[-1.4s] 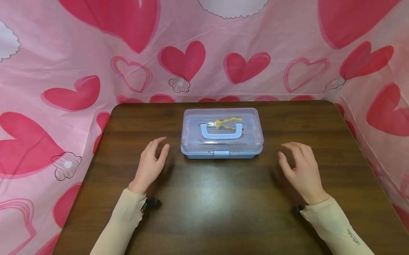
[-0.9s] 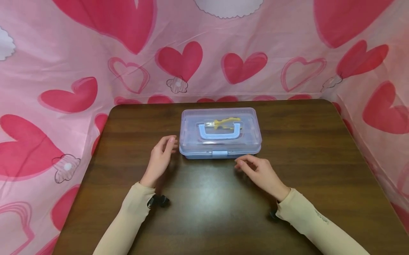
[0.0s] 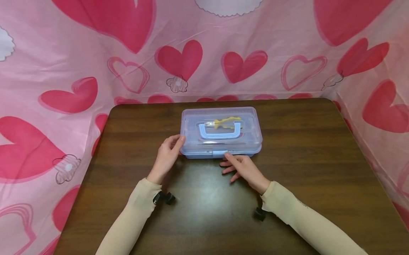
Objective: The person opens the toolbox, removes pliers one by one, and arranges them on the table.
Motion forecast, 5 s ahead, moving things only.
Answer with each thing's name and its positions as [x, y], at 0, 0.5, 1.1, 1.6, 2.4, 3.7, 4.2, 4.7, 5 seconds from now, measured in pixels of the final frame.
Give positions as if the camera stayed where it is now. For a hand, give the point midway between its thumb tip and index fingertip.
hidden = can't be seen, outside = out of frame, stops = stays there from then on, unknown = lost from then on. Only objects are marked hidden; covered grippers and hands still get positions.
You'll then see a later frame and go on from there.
left hand: [182, 137] [183, 138] [183, 138] [183, 138] [183, 138] [182, 140] [182, 144] [184, 143] [184, 147]
right hand: [224, 158] [224, 158] [224, 159] [224, 161] [227, 170] [252, 165] [264, 146] [257, 141] [258, 147]

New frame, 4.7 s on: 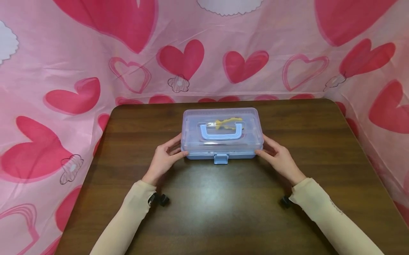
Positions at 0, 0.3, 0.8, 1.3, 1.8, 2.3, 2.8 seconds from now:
blue toolbox with clear lid: [222, 134] [223, 138] [224, 143] [225, 144] [225, 143] [226, 142] [226, 137]
left hand: [185, 144] [185, 148] [186, 152] [183, 150] [183, 144] [181, 132] [181, 112]
right hand: [259, 142] [260, 148] [261, 152] [267, 150] [270, 143] [273, 131] [276, 121]

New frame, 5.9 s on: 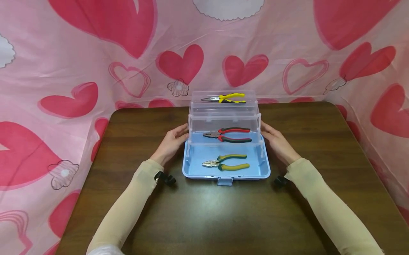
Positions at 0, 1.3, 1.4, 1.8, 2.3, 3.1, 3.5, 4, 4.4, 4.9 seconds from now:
yellow and black needle-nose pliers: [224, 98] [224, 98] [224, 98] [224, 99] [224, 98] [224, 99] [224, 97] [225, 99] [226, 98] [227, 90]
left hand: [189, 129] [188, 141] stops
right hand: [259, 125] [248, 105] [242, 104] [230, 98] [225, 97] [224, 97] [223, 97] [225, 98] [227, 98] [227, 92]

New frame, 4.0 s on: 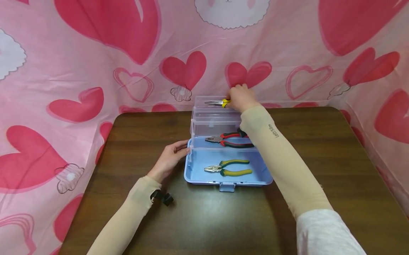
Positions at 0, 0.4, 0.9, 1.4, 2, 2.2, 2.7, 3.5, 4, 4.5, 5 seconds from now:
yellow and black needle-nose pliers: [228, 103] [228, 103] [229, 95] [238, 98] [261, 116] [273, 121] [301, 136] [332, 152] [339, 155] stops
right hand: [228, 103] [229, 103] [229, 97] [239, 100] [263, 118] [275, 124] [304, 140] [337, 156] [345, 161] [345, 159] [346, 154]

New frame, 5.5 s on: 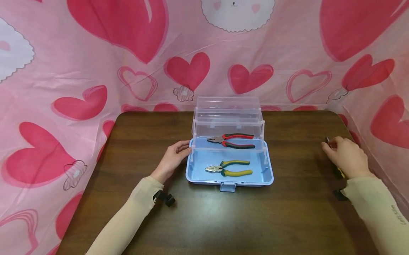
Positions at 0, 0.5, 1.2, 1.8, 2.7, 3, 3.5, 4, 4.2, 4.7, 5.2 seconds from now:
red and black pliers: [228, 141] [228, 141] [228, 141] [228, 141] [228, 141] [228, 140] [228, 140] [229, 140] [229, 140] [231, 135] [242, 132]
right hand: [330, 145] [302, 141] [267, 143] [241, 142] [232, 142] [230, 143] [229, 142] [229, 142] [230, 141] [232, 138] [245, 135]

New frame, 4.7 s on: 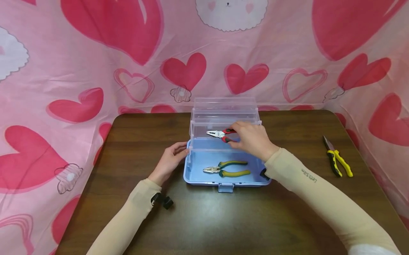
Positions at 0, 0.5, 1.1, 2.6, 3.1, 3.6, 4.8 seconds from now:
red and black pliers: [228, 135] [239, 132] [272, 136] [312, 152] stops
right hand: [229, 139] [242, 135] [276, 140] [317, 158] [318, 159] [319, 157] [267, 156]

